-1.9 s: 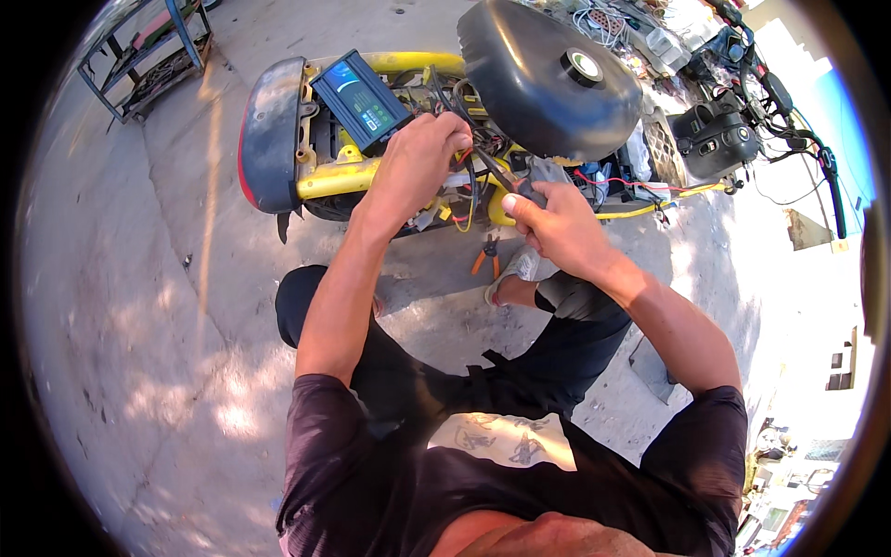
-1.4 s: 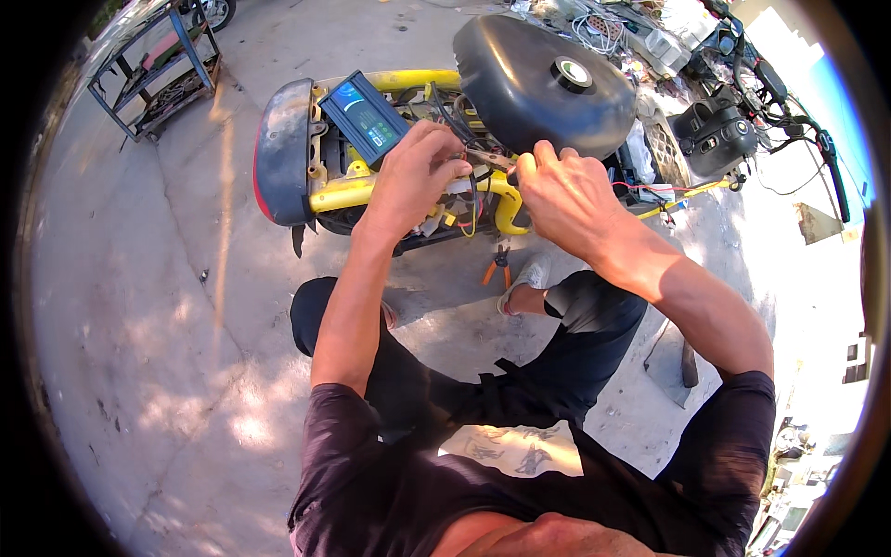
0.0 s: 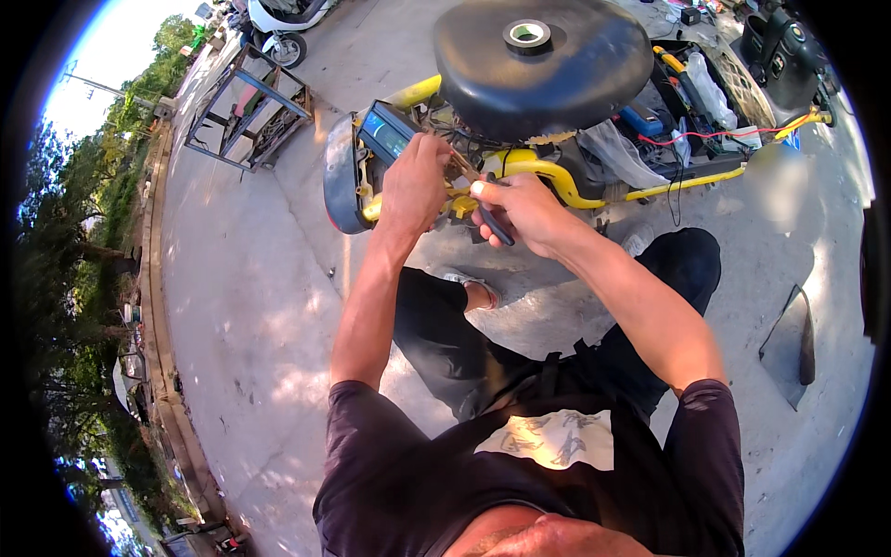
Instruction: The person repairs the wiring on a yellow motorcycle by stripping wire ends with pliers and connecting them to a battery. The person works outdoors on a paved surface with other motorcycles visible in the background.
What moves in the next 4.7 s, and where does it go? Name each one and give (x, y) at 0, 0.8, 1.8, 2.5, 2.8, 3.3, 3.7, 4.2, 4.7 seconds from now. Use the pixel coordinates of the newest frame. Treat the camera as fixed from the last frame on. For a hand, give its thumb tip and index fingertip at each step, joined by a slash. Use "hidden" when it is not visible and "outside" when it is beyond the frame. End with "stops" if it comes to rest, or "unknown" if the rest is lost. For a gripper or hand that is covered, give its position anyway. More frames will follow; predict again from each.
red and black needle-nose pliers: (480, 187) (479, 196) (486, 190) (493, 191) stops
bunch of thin electrical wires: (451, 157) (454, 162) (452, 162) (452, 163) (451, 162) (463, 155) (480, 151) (487, 145) (488, 143)
left hand: (444, 155)/(441, 150) (453, 158)/(447, 150) (447, 153)/(444, 154) (450, 154)/(443, 159) (447, 152)/(450, 170) (456, 163)/(460, 146) (479, 153)/(485, 147) stops
right hand: (473, 186)/(475, 204) (471, 198)/(470, 212) (491, 189)/(486, 204) (494, 190)/(492, 209) (495, 196)/(494, 212) (505, 187)/(496, 204) (494, 201)/(492, 215) (497, 192)/(494, 202) (499, 192)/(496, 204)

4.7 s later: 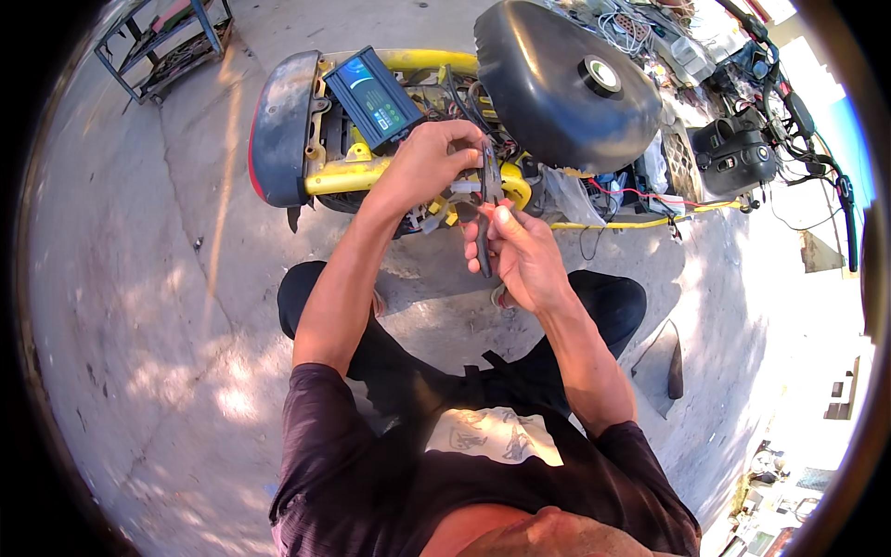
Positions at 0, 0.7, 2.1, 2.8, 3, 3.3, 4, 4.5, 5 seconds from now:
red and black needle-nose pliers: (490, 203) (544, 196) (534, 223) (479, 202) (480, 202) (480, 201) (518, 201) (533, 197) (486, 229)
bunch of thin electrical wires: (482, 146) (486, 176) (484, 153) (469, 147) (472, 146) (472, 148) (471, 165) (473, 180) (478, 161)
left hand: (472, 156)/(480, 150) (476, 169)/(496, 168) (482, 146)/(486, 146) (463, 147)/(473, 147) (469, 145)/(476, 145) (466, 149)/(472, 150) (475, 159)/(487, 160) (478, 168)/(484, 167) (474, 156)/(480, 152)
right hand: (499, 205)/(478, 213) (543, 218)/(552, 225) (542, 231)/(525, 238) (486, 204)/(470, 225) (486, 203)/(468, 222) (489, 201)/(465, 217) (521, 212)/(516, 226) (537, 215)/(540, 202) (500, 245)/(476, 250)

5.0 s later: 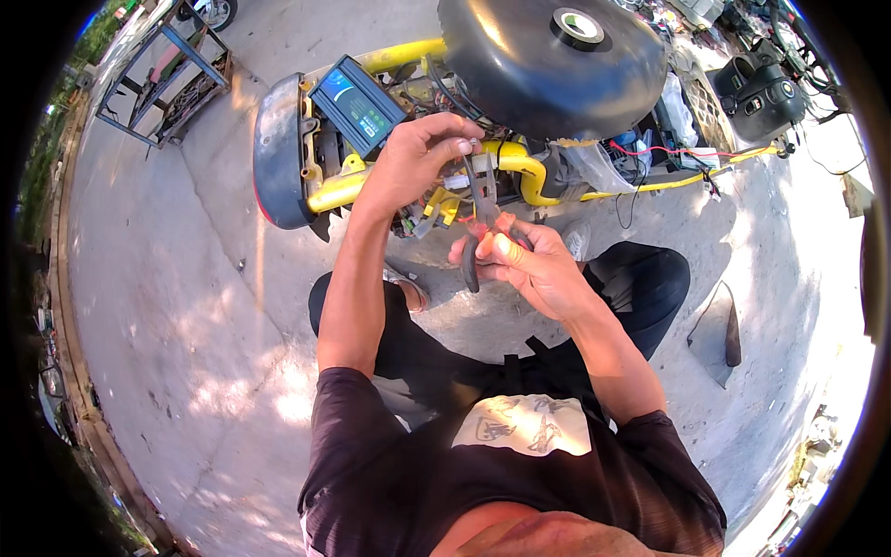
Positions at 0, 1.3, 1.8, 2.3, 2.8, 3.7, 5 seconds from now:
red and black needle-nose pliers: (487, 220) (550, 172) (557, 167) (534, 155) (564, 173) (478, 193) (520, 180)
bunch of thin electrical wires: (475, 148) (488, 167) (488, 170) (499, 158) (482, 156) (461, 138) (463, 158)
left hand: (469, 144)/(476, 138) (486, 154)/(496, 147) (488, 156)/(499, 151) (484, 153)/(497, 147) (477, 149)/(482, 139) (457, 143)/(465, 139) (466, 159)/(478, 156)
right hand: (503, 236)/(482, 242) (548, 189)/(564, 198) (561, 186)/(581, 184) (579, 165)/(575, 149) (572, 191)/(586, 184) (488, 195)/(481, 222) (527, 183)/(522, 193)

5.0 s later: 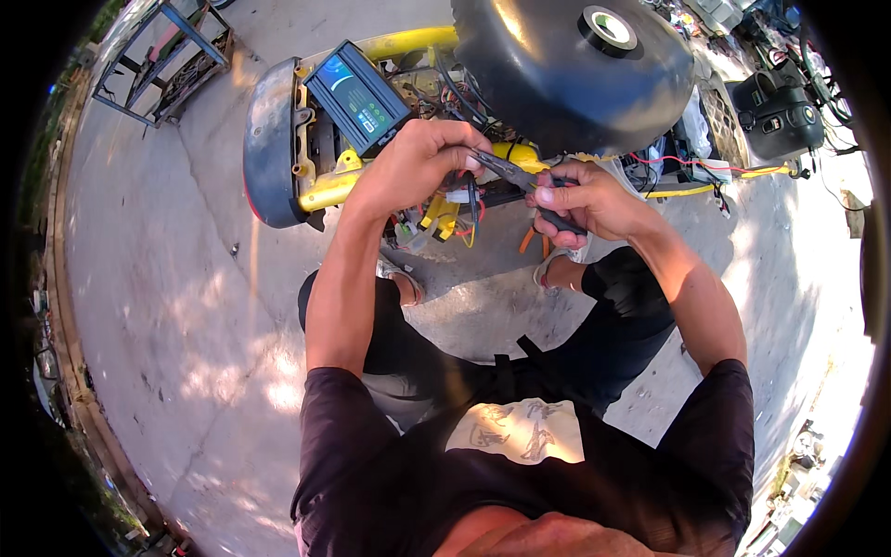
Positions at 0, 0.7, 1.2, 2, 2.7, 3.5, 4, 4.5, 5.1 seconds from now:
red and black needle-nose pliers: (529, 184) (481, 194) (476, 183) (521, 199) (491, 193) (478, 183) (461, 190) (458, 185) (550, 212)
bunch of thin electrical wires: (469, 156) (483, 130) (483, 123) (458, 131) (466, 128) (457, 123) (455, 117) (459, 122) (455, 129)
left hand: (472, 158)/(485, 155) (472, 135)/(479, 132) (472, 134)/(478, 124) (454, 110)/(463, 110) (459, 133)/(458, 123) (456, 145)/(452, 116) (461, 139)/(449, 105) (458, 141)/(450, 114) (456, 112)/(456, 114)
right hand: (537, 189)/(530, 197) (500, 184)/(476, 199) (495, 170)/(483, 200) (532, 192)/(512, 208) (517, 174)/(501, 208) (494, 164)/(489, 195) (484, 176)/(457, 201) (474, 175)/(447, 186) (545, 218)/(532, 226)

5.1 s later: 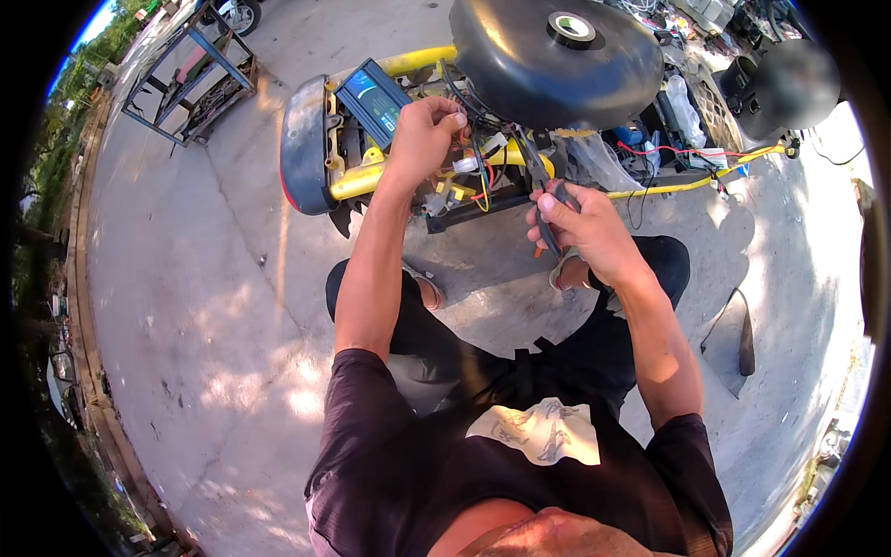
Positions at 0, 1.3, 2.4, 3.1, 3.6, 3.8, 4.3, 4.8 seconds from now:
red and black needle-nose pliers: (543, 185) (671, 151) (608, 25) stops
roll of black electrical tape: (571, 29) (571, 29) (513, 55) (455, 97) (476, 166) (470, 164) (481, 127) (487, 121)
left hand: (463, 117)/(464, 119) (454, 117)/(451, 122) (451, 92)/(445, 72) (427, 128)/(417, 129) (418, 165)/(416, 162) (441, 158)/(443, 154) (449, 109)/(450, 109) (453, 113)/(451, 110)
right hand: (541, 194)/(533, 207) (666, 168)/(676, 160) (529, 84)/(529, 64) (463, 134)/(472, 108) (448, 171)/(460, 164) (468, 178)/(480, 166) (477, 132)/(488, 125) (475, 129)/(485, 129)

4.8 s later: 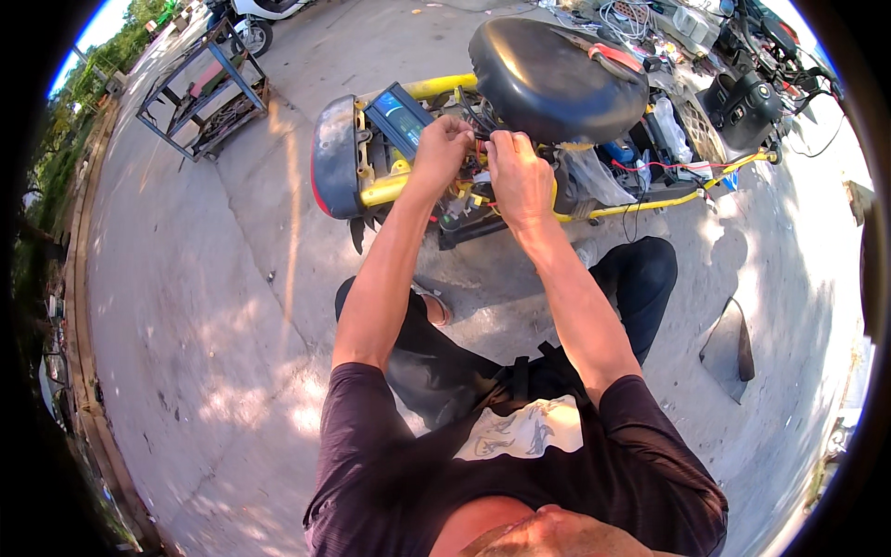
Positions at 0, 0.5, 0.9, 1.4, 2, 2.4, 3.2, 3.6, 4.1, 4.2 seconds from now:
roll of black electrical tape: (501, 139) (505, 134) (485, 127) (457, 135) (440, 132) (441, 133) (444, 137) (457, 140) (442, 116) (441, 119)
bunch of thin electrical wires: (477, 141) (489, 144) (486, 147) (463, 150) (450, 151) (451, 149) (452, 150) (449, 161) (448, 144) (449, 143)
left hand: (467, 134)/(466, 132) (483, 147)/(479, 141) (478, 137)/(468, 139) (458, 138)/(451, 144) (436, 144)/(436, 122) (439, 146)/(444, 124) (459, 156)/(436, 130) (452, 161)/(447, 126) (459, 128)/(452, 105) (450, 131)/(449, 113)
right hand: (490, 147)/(499, 147) (498, 150)/(505, 148) (499, 152)/(498, 139) (471, 151)/(470, 146) (457, 152)/(454, 152) (457, 151)/(455, 154) (451, 149)/(451, 152) (453, 152)/(454, 150) (452, 152)/(448, 154) (450, 153)/(447, 155)

